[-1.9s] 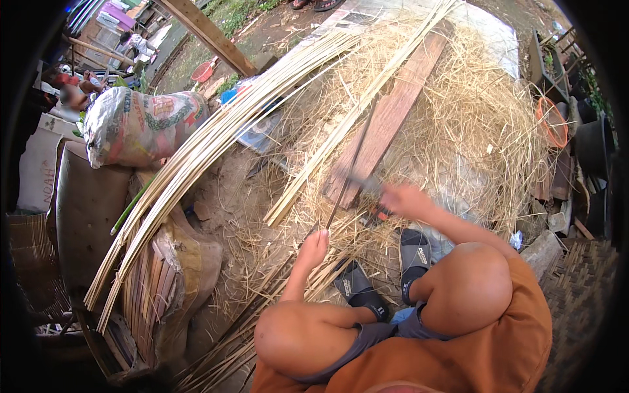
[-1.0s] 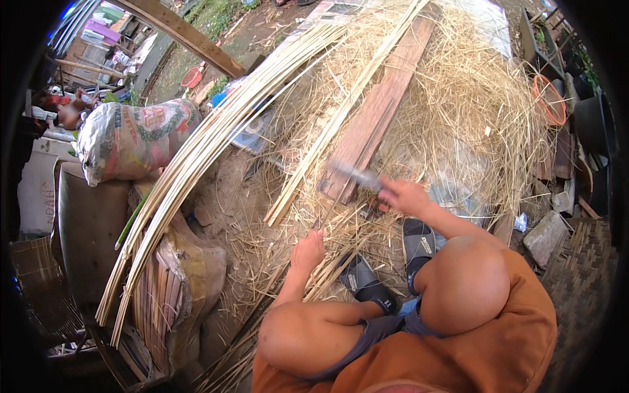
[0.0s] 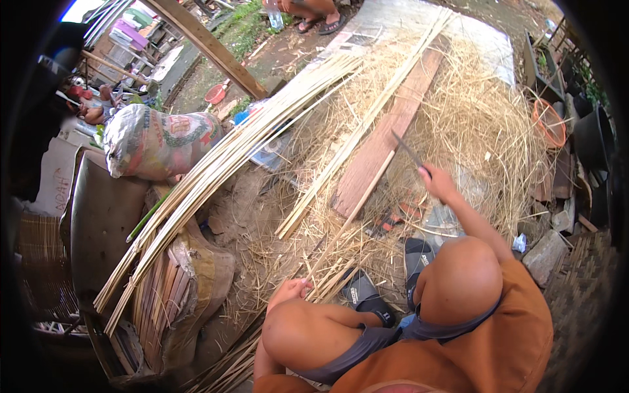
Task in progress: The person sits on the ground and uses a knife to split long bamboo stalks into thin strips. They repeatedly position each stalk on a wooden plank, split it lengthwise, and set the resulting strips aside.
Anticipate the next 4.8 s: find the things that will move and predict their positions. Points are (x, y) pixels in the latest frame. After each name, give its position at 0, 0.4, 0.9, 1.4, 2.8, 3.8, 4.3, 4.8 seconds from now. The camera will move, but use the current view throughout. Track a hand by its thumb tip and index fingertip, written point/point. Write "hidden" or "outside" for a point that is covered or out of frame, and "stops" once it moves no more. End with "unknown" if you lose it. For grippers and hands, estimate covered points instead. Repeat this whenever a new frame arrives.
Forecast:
knife with black handle: (411, 154) (411, 192) hidden hidden hidden (404, 190) (385, 202) (383, 204)
thin bamboo strip: (354, 214) (291, 273) hidden hidden hidden hidden hidden hidden
thin bamboo strip: hidden hidden hidden hidden hidden hidden (357, 135) (320, 118)
left hand: (305, 280)/(310, 290) (271, 323)/(263, 320) outside unknown
right hand: (422, 171)/(424, 166) (423, 214)/(425, 206) (416, 210)/(417, 204) (424, 205)/(425, 200) (431, 210)/(432, 205) (416, 207)/(415, 202) (393, 228)/(391, 228) (389, 229)/(388, 227)

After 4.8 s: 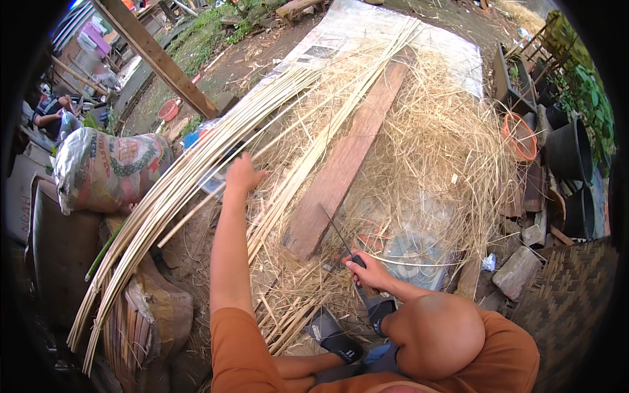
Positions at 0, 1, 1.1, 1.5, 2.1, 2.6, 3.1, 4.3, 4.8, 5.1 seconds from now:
knife with black handle: (341, 237) (340, 201) (339, 201) (335, 202) (330, 205) (318, 241) (319, 248) (318, 254) (412, 155) (323, 240)
thin bamboo strip: (270, 144) (360, 156) (353, 158) (349, 166) (351, 166) (351, 166) (358, 167) (348, 166) (348, 177) (338, 169)
left hand: (265, 172)/(245, 160) (356, 170)/(357, 168) (348, 169)/(349, 167) (350, 166)/(349, 166) (357, 162)/(356, 165) (358, 155)/(357, 163) (370, 153)/(368, 162) (284, 266)/(287, 277) (274, 288)/(278, 295) (284, 282)/(284, 284)
right hand: (348, 264)/(348, 261) (357, 239)/(360, 239) (340, 287)/(335, 273) (348, 325)/(348, 325) (346, 256)/(347, 248) (347, 262)/(344, 251) (354, 284)/(348, 266) (362, 222)/(365, 208) (403, 176)/(408, 173) (356, 231)/(358, 222)

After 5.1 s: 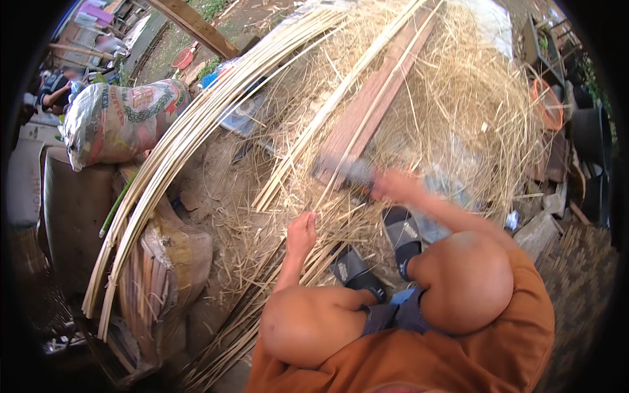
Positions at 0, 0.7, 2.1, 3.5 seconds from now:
knife with black handle: (356, 173) (355, 166) (384, 126) (350, 198)
thin bamboo strip: (376, 99) (368, 103) (362, 127) (380, 107)
left hand: (314, 215)/(314, 217) (310, 210)/(311, 224) (281, 259)/(280, 270) (309, 215)/(309, 223)
right hand: (391, 165)/(393, 157) (389, 171)/(391, 162) (396, 155)/(394, 145) (383, 189)/(380, 172)

